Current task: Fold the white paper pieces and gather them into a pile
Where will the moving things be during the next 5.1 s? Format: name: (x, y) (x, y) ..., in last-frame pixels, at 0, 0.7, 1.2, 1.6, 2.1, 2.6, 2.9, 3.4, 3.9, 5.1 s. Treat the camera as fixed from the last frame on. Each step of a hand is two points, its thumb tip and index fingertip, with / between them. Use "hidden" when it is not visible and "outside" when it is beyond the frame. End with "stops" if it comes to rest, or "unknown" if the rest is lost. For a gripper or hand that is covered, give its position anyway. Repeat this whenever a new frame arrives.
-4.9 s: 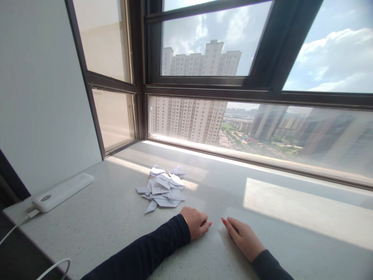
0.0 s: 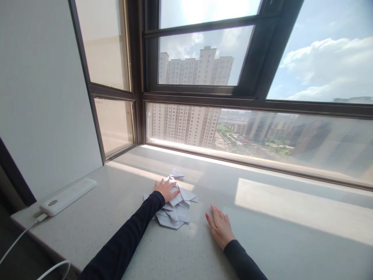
triangular white paper plane: (188, 196) (188, 196) (199, 211) (209, 214) (207, 224) (210, 220) (214, 212) (224, 207) (233, 202) (213, 213)
triangular white paper plane: hidden (189, 188) (189, 188) (189, 188) (189, 188) (194, 199) (196, 201) (199, 221) (204, 206) (208, 208)
left hand: (178, 189)/(175, 180) (176, 192)/(172, 184) (177, 194)/(176, 183) (174, 190)/(174, 182) (190, 197)/(190, 188) (184, 195)/(191, 189) (186, 193)/(189, 192) (187, 204)/(188, 202) (191, 200)/(187, 199) (199, 210)/(198, 205)
right hand: (208, 215)/(210, 207) (205, 213)/(205, 202) (197, 216)/(200, 203) (207, 211)/(211, 198) (205, 215)/(206, 207) (211, 218)/(207, 204) (218, 210)/(218, 199) (227, 205)/(229, 198) (235, 203)/(238, 191) (213, 209)/(213, 208)

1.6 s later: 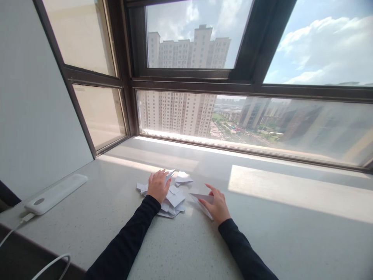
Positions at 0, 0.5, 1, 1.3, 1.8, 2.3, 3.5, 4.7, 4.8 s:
triangular white paper plane: (203, 203) (202, 212) (204, 208) (208, 201) (218, 195) (226, 191) (207, 203) (203, 206) (203, 207)
triangular white paper plane: (183, 179) (183, 179) (189, 189) (191, 191) (193, 211) (199, 196) (202, 197) hidden hidden
left hand: (169, 181)/(169, 174) (185, 186)/(185, 178) (180, 185)/(186, 179) (181, 184)/(184, 182) (182, 194)/(183, 192) (185, 190)/(182, 189) (193, 199)/(193, 194) (160, 185)/(157, 181) (161, 180)/(157, 176)
right hand: (202, 199)/(206, 186) (200, 203)/(200, 195) (205, 205)/(202, 193) (212, 197)/(212, 187) (221, 192)/(223, 186) (228, 190)/(232, 179) (207, 197)/(207, 196) (205, 202)/(204, 200) (205, 202)/(204, 200)

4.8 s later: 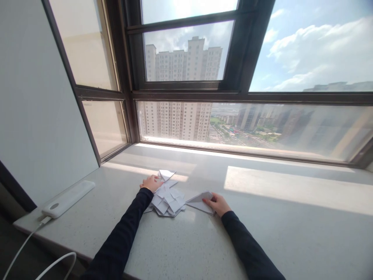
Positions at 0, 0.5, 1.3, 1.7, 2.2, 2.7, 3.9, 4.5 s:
triangular white paper plane: (201, 202) (201, 203) (202, 194) (211, 188) (201, 200) (201, 202) (199, 196) (200, 195)
triangular white paper plane: (166, 175) (167, 171) (193, 206) (198, 191) (193, 189) (196, 193) hidden hidden
left hand: (163, 182)/(159, 179) (166, 177)/(173, 173) (182, 187)/(182, 181) (193, 197)/(190, 185) (190, 193)/(191, 189) (192, 196)/(194, 195) (195, 203)/(196, 197) (194, 201)/(195, 196)
right hand: (204, 200)/(203, 199) (204, 200)/(204, 198) (205, 193)/(204, 191) (214, 188)/(212, 186) (205, 196)/(203, 194) (203, 200)/(202, 197) (201, 198)/(204, 192) (201, 198)/(200, 197)

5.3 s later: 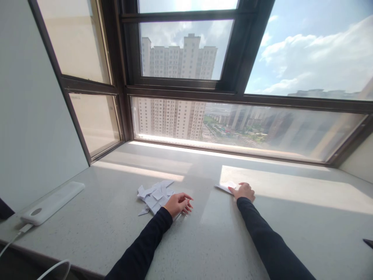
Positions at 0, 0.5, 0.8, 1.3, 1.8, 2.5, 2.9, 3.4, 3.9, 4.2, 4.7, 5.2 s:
long trapezoid folded white paper: hidden (156, 191) (159, 189) (163, 186) (186, 188) (190, 186) (194, 181) (197, 183) (197, 199) (194, 198) (189, 190) (190, 188)
long trapezoid folded white paper: (166, 184) (166, 184) (166, 184) (166, 184) (168, 178) (172, 170) (181, 185) (182, 186) (185, 191) (186, 193) (184, 188) hidden
left hand: (191, 201)/(193, 202) (184, 195)/(190, 189) (167, 190)/(161, 185) (162, 173)/(158, 173) (175, 180)/(174, 177) (170, 174)/(170, 172) (179, 185)/(176, 183) (178, 186)/(176, 183) (183, 192)/(184, 188) (185, 193)/(187, 190) (184, 191)/(184, 186) (188, 194)/(185, 186)
right hand: (231, 186)/(239, 184) (193, 190)/(193, 187) (191, 196)/(189, 194) (188, 194)/(186, 188) (187, 193)/(187, 194) (193, 190)/(189, 190) (197, 188)/(193, 186) (200, 187)/(198, 186) (199, 193)/(195, 197) (198, 192)/(194, 192) (195, 191)/(193, 192) (192, 194)/(193, 187)

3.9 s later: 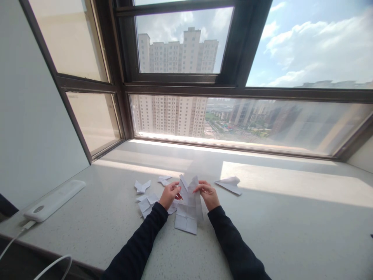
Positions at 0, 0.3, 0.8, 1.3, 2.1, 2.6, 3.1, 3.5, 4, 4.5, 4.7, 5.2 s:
long trapezoid folded white paper: (196, 195) (193, 195) (188, 186) (189, 184) (192, 183) (192, 183) (188, 185) (191, 186) (203, 180) (188, 189) (187, 190) (190, 191)
long trapezoid folded white paper: (172, 209) (172, 209) (172, 209) (172, 209) (172, 209) (159, 195) (170, 182) (181, 187) (186, 184) (185, 191) hidden hidden
small winged white origami: hidden hidden hidden hidden (157, 205) (154, 205) (151, 204) stops
left hand: (182, 188)/(184, 185) (184, 189)/(186, 186) (183, 187)/(183, 182) (187, 190)/(184, 182) (155, 201)/(155, 190) (155, 199)/(153, 190) (170, 192)/(168, 183) (187, 197)/(187, 183) (183, 184)/(177, 177) (184, 199)/(188, 183) (180, 196)/(186, 180) (188, 192)/(186, 193)
right hand: (198, 190)/(194, 193) (197, 188)/(193, 188) (194, 188)/(193, 188) (191, 190)/(193, 184) (195, 187)/(194, 188) (194, 188)/(194, 189) (190, 190)/(190, 189) (192, 190)/(194, 192) (203, 183)/(205, 188) (196, 194)/(195, 194) (196, 195)/(195, 196) (196, 194)/(194, 189)

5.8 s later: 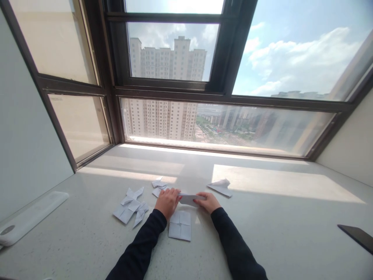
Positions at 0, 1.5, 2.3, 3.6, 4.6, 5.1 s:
long trapezoid folded white paper: (189, 199) (223, 200) stops
square folded white paper: (180, 225) (184, 197) (191, 192) (183, 203) (197, 209) (233, 213)
square folded white paper: (159, 191) (179, 195) hidden hidden hidden hidden
square folded white paper: (125, 212) (125, 212) (119, 212) (180, 200) hidden hidden
left hand: (180, 197)/(179, 194) (183, 201)/(181, 186) (150, 192)/(146, 187) (177, 194)/(180, 191) (192, 212)/(191, 206) (185, 205)/(188, 203)
right hand: (195, 200)/(194, 199) (191, 192)/(193, 191) (195, 192)/(196, 192) (186, 198)/(186, 194) (201, 206)/(200, 205) (232, 206)/(232, 204)

